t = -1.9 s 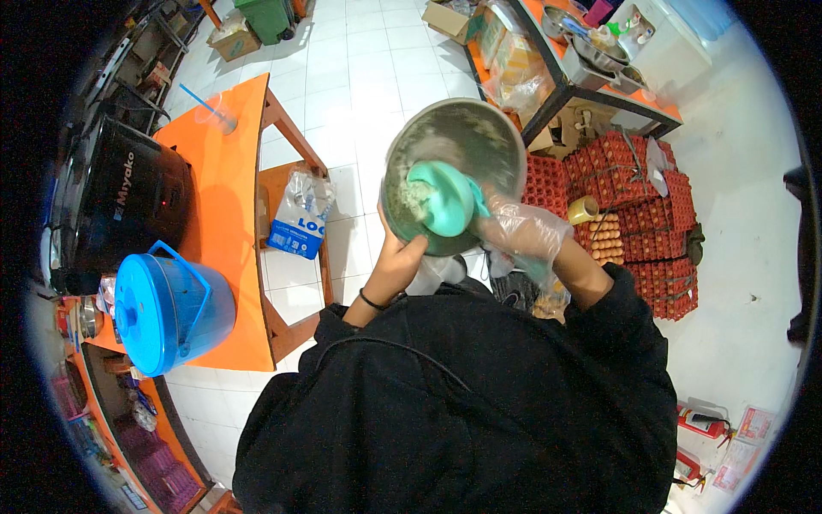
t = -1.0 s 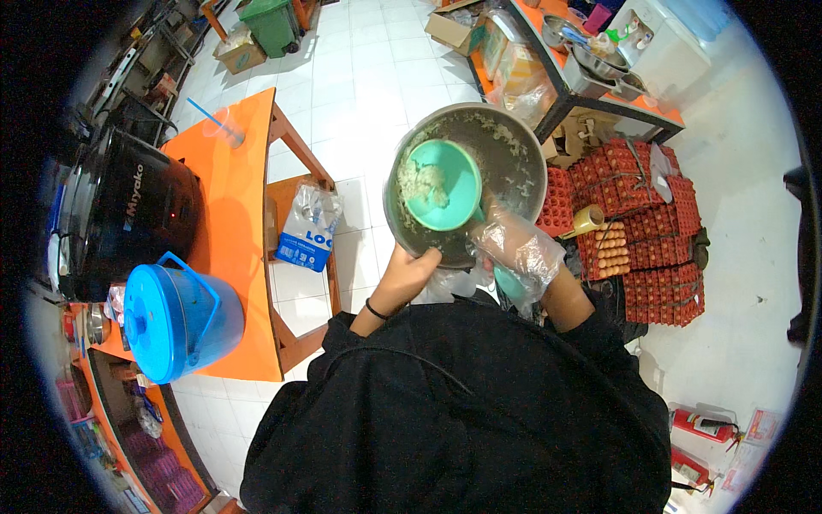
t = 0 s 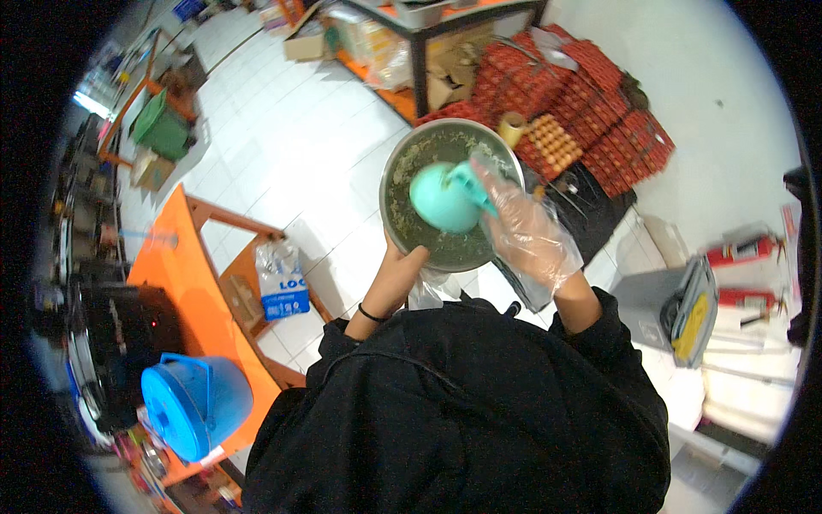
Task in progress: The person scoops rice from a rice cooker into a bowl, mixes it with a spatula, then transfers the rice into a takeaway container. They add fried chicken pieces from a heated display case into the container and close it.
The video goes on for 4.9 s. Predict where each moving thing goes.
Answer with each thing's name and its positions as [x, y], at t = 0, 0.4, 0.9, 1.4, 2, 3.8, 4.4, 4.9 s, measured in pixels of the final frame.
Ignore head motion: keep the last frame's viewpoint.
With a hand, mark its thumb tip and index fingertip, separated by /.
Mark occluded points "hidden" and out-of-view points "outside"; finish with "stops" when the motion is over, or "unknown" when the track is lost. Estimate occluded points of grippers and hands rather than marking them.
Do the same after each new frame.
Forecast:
steel rice mixing bowl: [451, 195] [628, 278] [673, 376] [672, 366] [683, 316] [671, 356] [572, 467] [407, 513]
teal plastic ladle: [452, 197] [651, 279] [658, 379] [686, 363] [676, 424] [505, 418] [458, 431] [369, 416]
small clear plastic bag: [434, 289] [577, 348] [631, 405] [648, 364] [658, 334] hidden hidden hidden
left hand: [421, 248]/[413, 220] [582, 315]/[587, 265] [642, 384]/[664, 349] [656, 353]/[665, 333] [671, 318]/[670, 324] [663, 350]/[657, 355] [570, 455]/[568, 451] outside/[432, 511]
right hand: [498, 210]/[483, 156] [658, 318]/[679, 282] [649, 406]/[662, 390] [675, 376]/[670, 382] [671, 426]/[670, 423] [517, 413]/[516, 408] [469, 424]/[470, 418] [385, 416]/[391, 419]

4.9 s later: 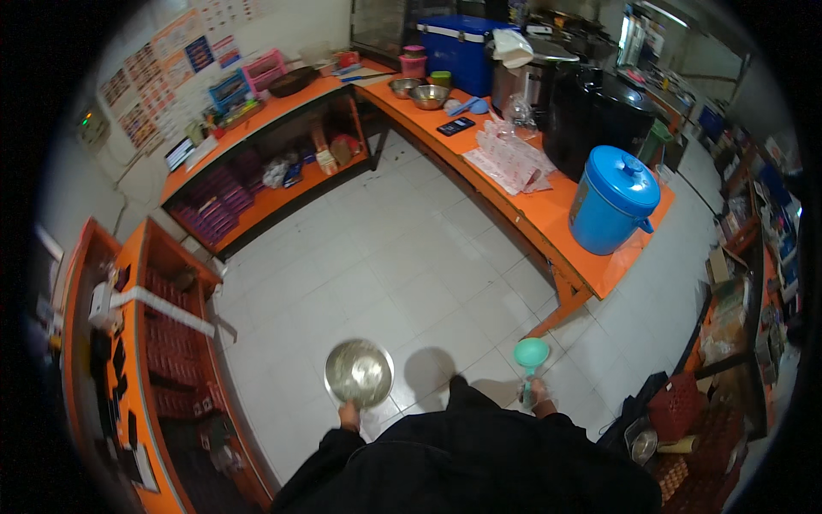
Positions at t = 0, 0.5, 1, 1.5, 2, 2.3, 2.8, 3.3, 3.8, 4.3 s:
steel rice mixing bowl: [358, 373] [406, 219] [386, 162] [377, 127] [371, 102] [371, 94] [362, 84] stops
teal plastic ladle: [530, 359] [448, 145] [370, 106] [363, 98] [357, 77] [352, 69] [345, 59] [342, 61] [342, 61] [349, 57]
larger steel sauce bowl: [430, 96] [430, 96] [430, 96] [429, 94] [431, 90] [431, 89] [431, 89] [429, 88] [396, 92] [386, 82]
smaller steel sauce bowl: [405, 87] [405, 87] [405, 87] [405, 87] [405, 87] [402, 90] [384, 80] [389, 71] stops
small clear plastic bag: hidden [397, 274] [371, 204] hidden hidden hidden [341, 105] stops
left hand: [355, 397]/[355, 400] [389, 240]/[393, 243] [367, 175]/[372, 181] [357, 137]/[360, 143] [355, 110]/[360, 115] [355, 99]/[357, 104] [347, 89]/[350, 93] stops
right hand: [529, 374]/[523, 379] [465, 197]/[469, 196] [395, 147]/[402, 144] [438, 101]/[446, 105] [427, 106]/[432, 115] [401, 108]/[410, 111] [385, 95]/[395, 93] [429, 102]/[434, 107] [393, 114]/[399, 116] [395, 99]/[401, 106]

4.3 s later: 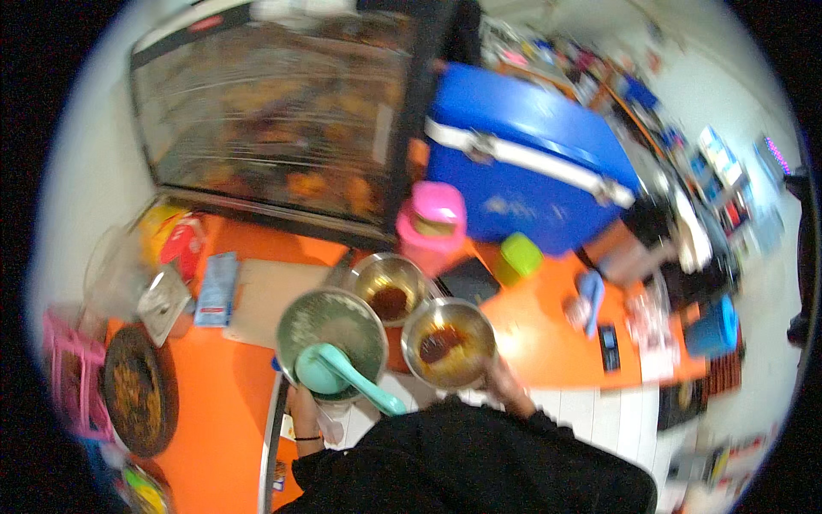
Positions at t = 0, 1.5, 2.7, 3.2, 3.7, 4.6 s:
steel rice mixing bowl: [331, 343] [531, 323] stops
teal plastic ladle: [334, 369] [549, 314] stops
blue plastic rice scoop: [591, 294] [591, 294] [653, 327] [668, 335] [702, 249] [675, 286]
small clear plastic bag: [330, 423] [495, 402] hidden [553, 281] stops
left hand: [300, 373]/[304, 368] [511, 347]/[501, 352] [662, 203]/[655, 180] [645, 176]/[633, 177] [631, 164]/[624, 163] [660, 197]/[656, 178]
right hand: [482, 359]/[477, 351] [685, 262]/[698, 245] [651, 348]/[653, 341] [662, 354]/[670, 349] [682, 260]/[686, 248] [674, 288]/[673, 275]

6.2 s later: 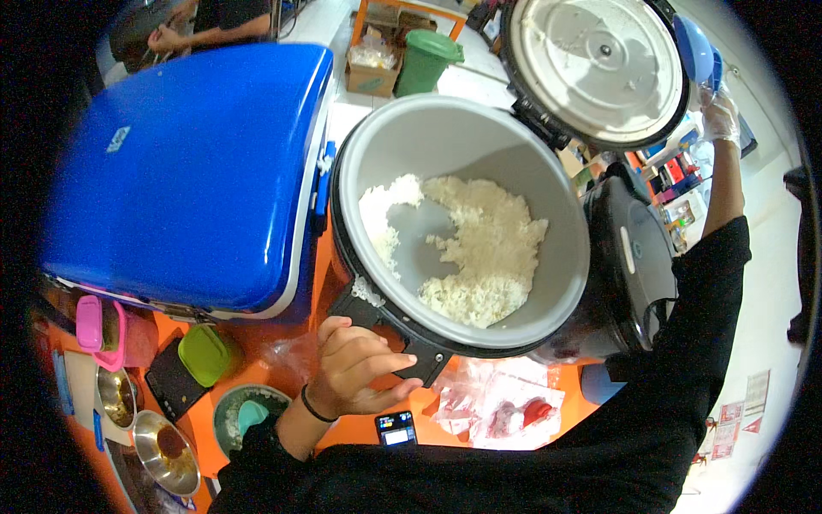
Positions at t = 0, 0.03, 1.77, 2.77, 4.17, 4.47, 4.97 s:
blue plastic rice scoop: [697, 54] [692, 54] [529, 255] [278, 439] [432, 266] [442, 263] [411, 399]
silver rice cooker lid: [598, 62] [594, 64] [586, 80] stops
left hand: [416, 377]/[409, 363] [416, 379]/[409, 365] [328, 406]/[314, 382] [228, 433]/[211, 416] [402, 372]/[372, 316] [395, 366]/[365, 311] [211, 450]/[188, 431]
right hand: [698, 75]/[705, 75] [694, 76]/[701, 74] [554, 334]/[547, 309] [309, 448]/[301, 423] [437, 285]/[429, 271] [480, 284]/[471, 251] [438, 436]/[437, 420]

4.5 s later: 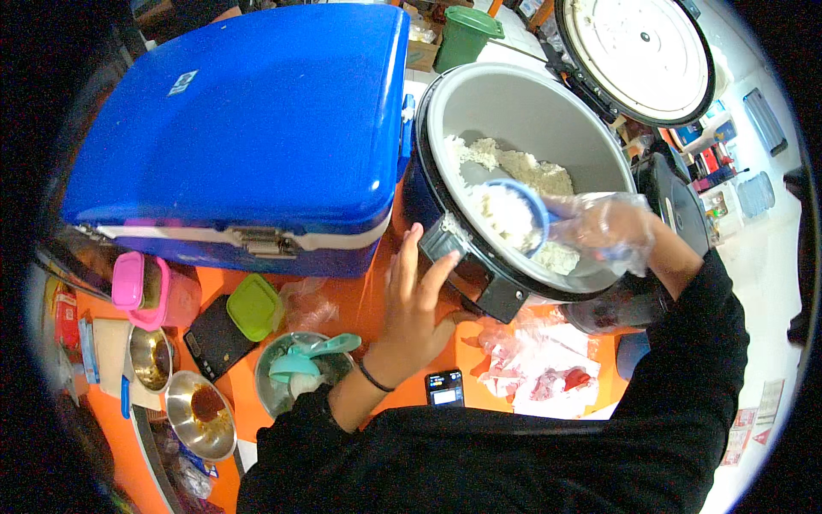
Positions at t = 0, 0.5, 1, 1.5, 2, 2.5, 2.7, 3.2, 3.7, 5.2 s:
blue plastic rice scoop: [511, 216] [478, 348] [388, 357] [717, 92] [714, 99] [702, 137] [616, 238] [583, 395] [579, 117] hidden
silver rice cooker lid: [638, 51] [638, 51] [638, 51] [629, 39] [633, 32] [620, 36] [609, 101] [551, 118] [551, 118] hidden
white cloth: hidden hidden hidden hidden hidden hidden [691, 258] [589, 413] stops
small clear container of green seasoning: [149, 283] [149, 283] [149, 283] [149, 283] [149, 283] [149, 283] [149, 283] [149, 283] [147, 284] [271, 472]
small pink square lid: [128, 280] [128, 280] [128, 280] [128, 280] [128, 280] [128, 280] [128, 280] [128, 280] [131, 274] [259, 459]
left hand: [466, 312]/[447, 251] [256, 408]/[232, 389] [287, 439]/[263, 423] [294, 435]/[291, 433] [295, 429]/[290, 428] [325, 445]/[317, 439] [319, 452]/[311, 443] [213, 474]/[207, 469] [164, 282]/[111, 282] [275, 491]/[209, 406]
right hand: [549, 235]/[535, 208] [502, 386]/[498, 372] [420, 382]/[423, 343] [698, 106]/[702, 104] [696, 113]/[701, 111] [701, 164]/[702, 142] [636, 249]/[640, 220] [604, 387]/[610, 360] [606, 135]/[644, 101] [311, 477]/[274, 434]

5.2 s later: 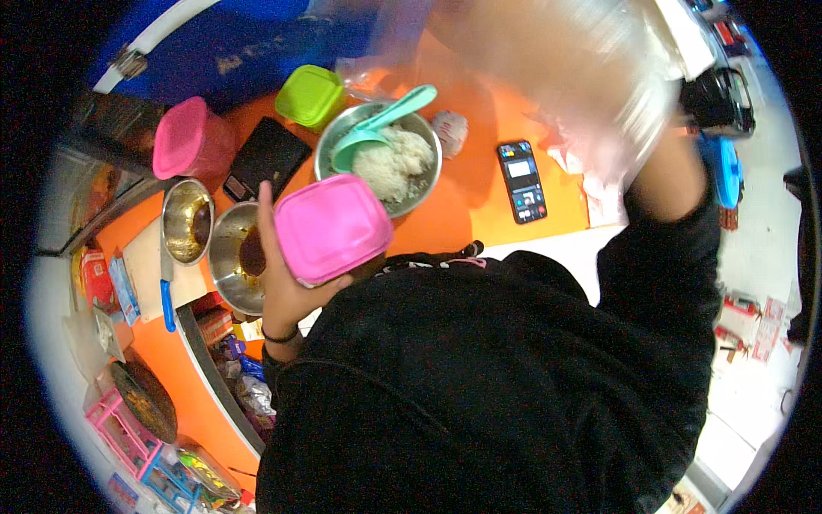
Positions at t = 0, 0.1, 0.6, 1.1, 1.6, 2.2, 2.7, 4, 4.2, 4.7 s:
small clear container of green seasoning: [347, 267] [350, 259] [363, 220] [348, 174] [355, 168] [352, 169] [342, 173] [355, 181] [345, 201] [378, 194]
small pink square lid: [333, 229] [360, 229] [410, 158] [426, 188] [441, 168] [438, 167] [409, 187] [359, 161] [354, 184] [380, 181]
left hand: [356, 281]/[263, 186] [385, 271]/[300, 170] [382, 261]/[310, 170] [360, 204]/[331, 135] [364, 195]/[349, 134] [362, 195]/[335, 144] [357, 198]/[320, 154] [379, 192]/[297, 157] [378, 209]/[297, 164] [358, 208]/[330, 159]
right hand: [417, 182]/[371, 96] [373, 259]/[322, 188] [413, 161]/[393, 129] [429, 188]/[430, 163] [432, 179]/[443, 152] [446, 174]/[456, 147] [427, 178]/[442, 141] [347, 223]/[327, 177] [359, 176]/[362, 106] [394, 168]/[394, 140]

